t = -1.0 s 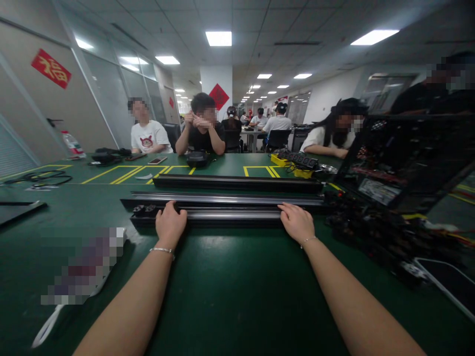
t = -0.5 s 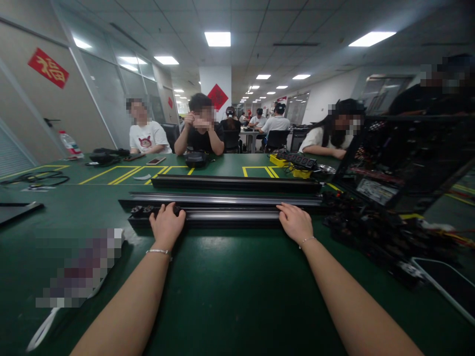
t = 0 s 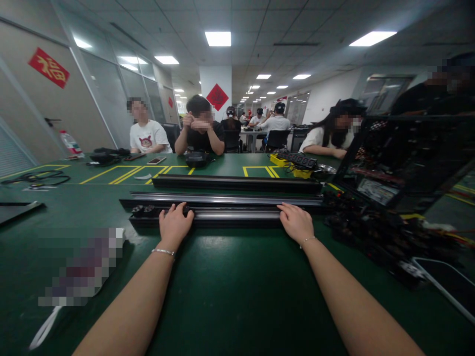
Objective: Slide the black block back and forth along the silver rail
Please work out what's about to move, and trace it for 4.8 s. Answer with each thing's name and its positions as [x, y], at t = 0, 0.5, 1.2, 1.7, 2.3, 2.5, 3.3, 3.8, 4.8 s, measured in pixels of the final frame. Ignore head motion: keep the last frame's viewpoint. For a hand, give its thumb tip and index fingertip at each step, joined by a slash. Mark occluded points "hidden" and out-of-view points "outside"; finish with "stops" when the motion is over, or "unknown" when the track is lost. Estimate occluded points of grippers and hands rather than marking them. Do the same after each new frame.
black slider block: [186, 210] [191, 210] [196, 211] [204, 211] [203, 210] [204, 210] [210, 212] [211, 211] [215, 215]
left hand: [190, 211]/[185, 203] [194, 211]/[189, 203] [198, 212]/[193, 204] [205, 214]/[202, 204] [207, 214]/[200, 206] [209, 214]/[201, 206] [210, 217]/[206, 208] [210, 219]/[207, 209] [218, 220]/[212, 210]

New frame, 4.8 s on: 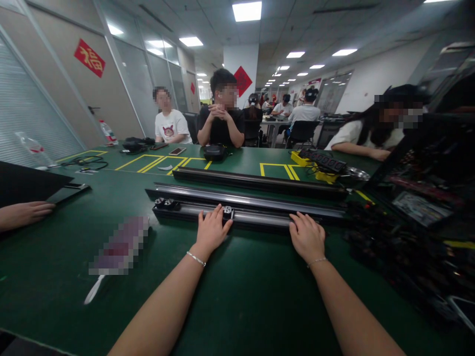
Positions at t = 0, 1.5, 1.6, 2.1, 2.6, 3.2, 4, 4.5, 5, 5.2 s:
black slider block: [228, 214] [245, 214] [245, 214] [246, 214] [247, 214] [254, 216] [262, 216] [269, 217] [278, 218] [278, 217]
left hand: [230, 220]/[225, 208] [240, 233]/[242, 217] stops
right hand: [293, 222]/[291, 214] [286, 224]/[281, 223] [286, 224]/[281, 223] [261, 231]/[254, 218] [257, 230]/[250, 220] [263, 229]/[257, 221] [273, 228]/[266, 224] [280, 226]/[274, 225] [288, 224]/[280, 225] [289, 223]/[283, 224]

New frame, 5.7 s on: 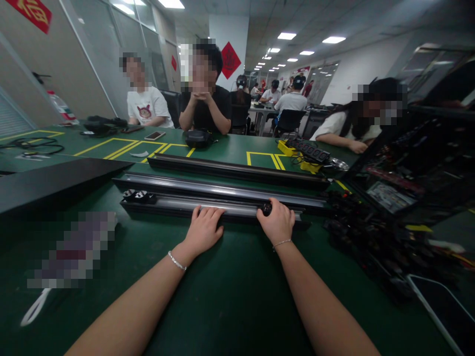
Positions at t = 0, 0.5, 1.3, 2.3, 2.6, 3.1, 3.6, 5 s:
black slider block: [266, 209] [272, 208] [277, 208] [285, 209] [286, 209] [290, 211] [293, 211] [341, 211]
right hand: [262, 210]/[269, 200] [269, 211]/[271, 199] [274, 212]/[280, 199] [281, 212]/[287, 201] [283, 212]/[287, 201] [284, 213]/[293, 204] [288, 213]/[297, 201] [339, 216]/[340, 205]

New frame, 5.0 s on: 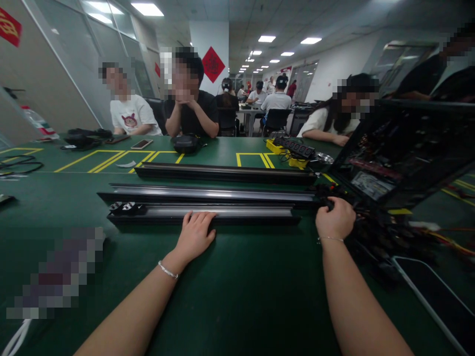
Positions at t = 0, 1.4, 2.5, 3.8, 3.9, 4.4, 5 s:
black slider block: [130, 208] [138, 209] [146, 208] [161, 209] [163, 210] [166, 209] [175, 210]
left hand: [213, 229]/[216, 215] [152, 209]/[134, 200] [152, 209]/[145, 202] [164, 210]/[162, 202] [165, 210]/[163, 202] [166, 211]/[164, 202] [178, 211]/[176, 202]
right hand: [326, 208]/[326, 198] [270, 212]/[265, 204] stops

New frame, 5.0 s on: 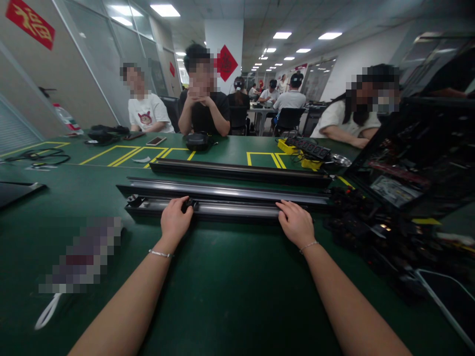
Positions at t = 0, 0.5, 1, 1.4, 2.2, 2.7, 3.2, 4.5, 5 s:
black slider block: [188, 205] [198, 205] [202, 206] [202, 206] [213, 206] [218, 207] [220, 207] [232, 208] [235, 208]
left hand: [190, 206]/[188, 197] [195, 208]/[195, 198] [200, 211]/[201, 199] [202, 211]/[195, 202] [209, 215]/[207, 208] [212, 218]/[212, 207] [214, 221]/[214, 207] [220, 224]/[225, 208] [219, 223]/[225, 208]
right hand: [281, 212]/[276, 204] [282, 212]/[276, 204] [282, 212]/[276, 204] [282, 212]/[276, 204] [281, 212]/[276, 204] [281, 212]/[276, 204] [281, 212]/[276, 204] [244, 224]/[236, 213] [246, 223]/[238, 214]

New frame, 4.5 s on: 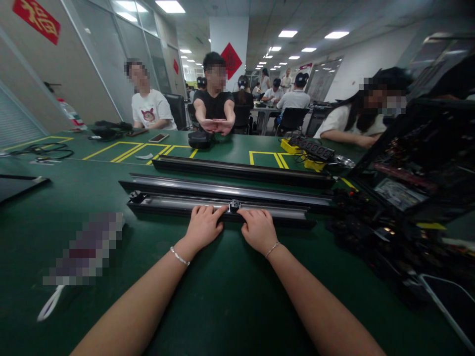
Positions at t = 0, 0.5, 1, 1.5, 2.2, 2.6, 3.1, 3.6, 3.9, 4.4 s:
black slider block: [234, 207] [237, 207] [238, 207] [247, 207] [254, 209] [262, 209] [267, 210] [279, 211] [280, 210] [290, 211]
right hand: [245, 223]/[238, 212] [248, 223]/[240, 213] [249, 222]/[241, 213] [257, 220]/[250, 215] [264, 219]/[257, 215] [272, 217]/[266, 217] [280, 222]/[271, 216] [291, 223]/[282, 217] [293, 223]/[283, 217] [304, 221]/[294, 218]

